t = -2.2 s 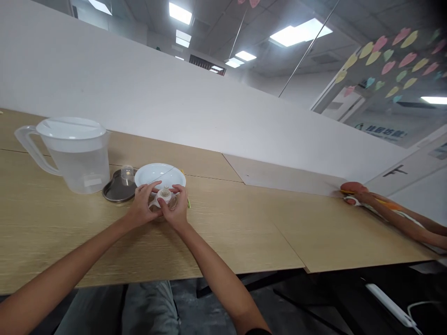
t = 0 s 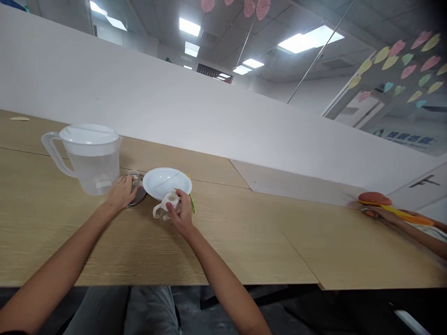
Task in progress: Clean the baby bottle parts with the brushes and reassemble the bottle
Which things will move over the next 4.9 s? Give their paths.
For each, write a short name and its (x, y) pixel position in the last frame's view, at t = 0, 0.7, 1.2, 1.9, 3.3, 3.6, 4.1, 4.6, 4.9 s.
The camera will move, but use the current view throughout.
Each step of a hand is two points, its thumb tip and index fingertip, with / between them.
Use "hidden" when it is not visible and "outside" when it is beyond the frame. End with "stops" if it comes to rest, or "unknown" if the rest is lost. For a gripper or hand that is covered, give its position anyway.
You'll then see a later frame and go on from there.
clear dome bottle cap: (135, 179) (134, 180) (134, 176) (173, 193) (175, 199) stops
left hand: (139, 185)/(135, 181) (139, 186)/(135, 176) (135, 179)/(135, 173) (168, 202)/(166, 184) (167, 207)/(172, 188) stops
right hand: (168, 204)/(174, 191) (168, 203)/(172, 191) (168, 204)/(173, 190) (170, 206)/(179, 187) stops

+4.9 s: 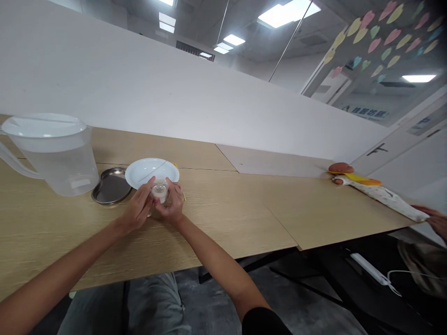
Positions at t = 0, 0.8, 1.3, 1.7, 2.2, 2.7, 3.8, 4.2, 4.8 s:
clear dome bottle cap: (160, 190) (160, 192) (160, 192) (159, 192) (159, 191) (161, 189) (187, 174) (178, 176) (167, 182)
left hand: (151, 198)/(154, 178) (152, 199)/(155, 179) (152, 199)/(155, 181) (151, 201)/(153, 180) (160, 206)/(149, 178) stops
right hand: (154, 198)/(166, 179) (155, 198)/(165, 178) (155, 199)/(161, 185) (156, 199)/(162, 186) (155, 198)/(160, 186) (158, 195)/(162, 186) (181, 180)/(195, 170) (173, 180)/(183, 169) (175, 183)/(169, 177)

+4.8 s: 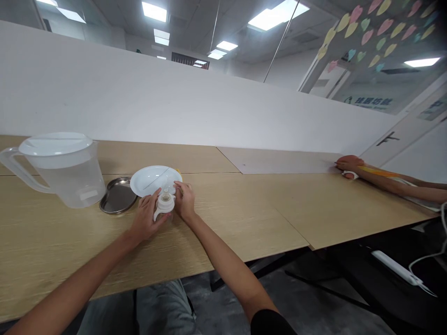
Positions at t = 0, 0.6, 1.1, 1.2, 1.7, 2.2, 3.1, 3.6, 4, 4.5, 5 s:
clear dome bottle cap: (170, 188) (168, 187) (163, 185) (163, 185) (157, 184) stops
white screw collar ring: (166, 202) (165, 202) (165, 200) (165, 199) (161, 199) (163, 202) (172, 194) (188, 186) (184, 181) (176, 184) (174, 182)
clear silicone nipple: (166, 195) (166, 196) (164, 195) (164, 195) (161, 191) (162, 199) (170, 199) (186, 196) (184, 186) (176, 184) (177, 183)
right hand: (178, 188)/(172, 183) (180, 188)/(172, 185) (157, 203)/(163, 194) (157, 204)/(163, 194) (173, 188)/(175, 179) (162, 210)/(162, 193) (168, 203)/(174, 188) (178, 191)/(193, 182) (177, 185)/(191, 179) (170, 187)/(180, 180) (172, 185)/(175, 179)

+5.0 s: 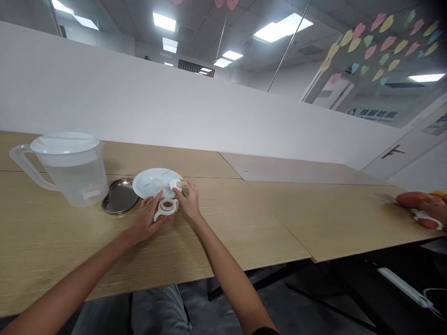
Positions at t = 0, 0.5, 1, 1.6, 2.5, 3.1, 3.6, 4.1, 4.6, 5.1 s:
white screw collar ring: (176, 185) (183, 181) (177, 182) (177, 184) (169, 196) (162, 210) (141, 186) (143, 191) (144, 194) (146, 193)
clear silicone nipple: (180, 186) (189, 183) (184, 185) (183, 188) (173, 197) (179, 192) (183, 188) (177, 189) (173, 192) (171, 191)
left hand: (169, 216)/(165, 191) (168, 216)/(164, 191) (169, 215)/(165, 191) (168, 215)/(165, 190) (162, 213)/(162, 199) (160, 219)/(167, 212) (146, 192)/(141, 178) (147, 193)/(145, 185) (148, 192)/(149, 191) (149, 194)/(151, 194)
right hand: (174, 188)/(177, 181) (184, 183)/(191, 178) (177, 187)/(181, 181) (180, 187)/(179, 188) (175, 202)/(169, 197) (169, 215)/(162, 212) (178, 189)/(180, 183) (176, 191)/(174, 185) (175, 192)/(172, 189) (179, 190)/(177, 187)

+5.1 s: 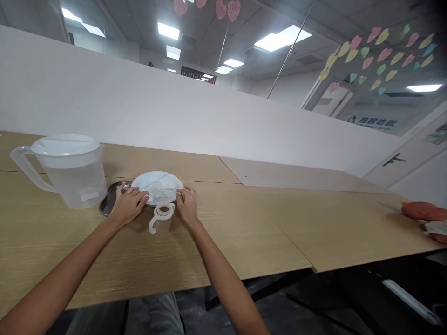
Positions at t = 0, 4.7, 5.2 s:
left hand: (148, 197)/(150, 197) (35, 159)/(27, 172) (36, 163)/(31, 177)

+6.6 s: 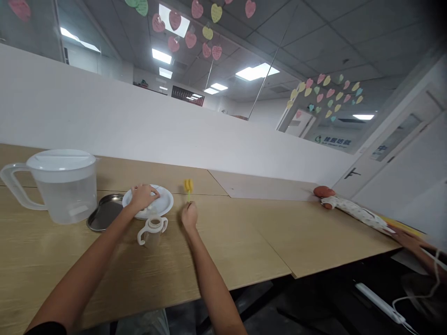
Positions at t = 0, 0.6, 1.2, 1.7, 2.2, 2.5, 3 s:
clear silicone nipple: (160, 192) (160, 177) (161, 181) (160, 180) (157, 179) (160, 181) (160, 181)
yellow sponge brush with green handle: (189, 195) (172, 189) (170, 190) (169, 191) (171, 188) stops
left hand: (159, 194)/(158, 196) (159, 179)/(158, 183) (161, 181)/(158, 184) (159, 179)/(155, 182) (157, 179)/(153, 181) (159, 179)/(156, 182) (160, 180)/(156, 184)
right hand: (189, 204)/(186, 206) (176, 205)/(174, 201) (174, 206)/(173, 201) (173, 207)/(172, 202) (176, 204)/(177, 194) stops

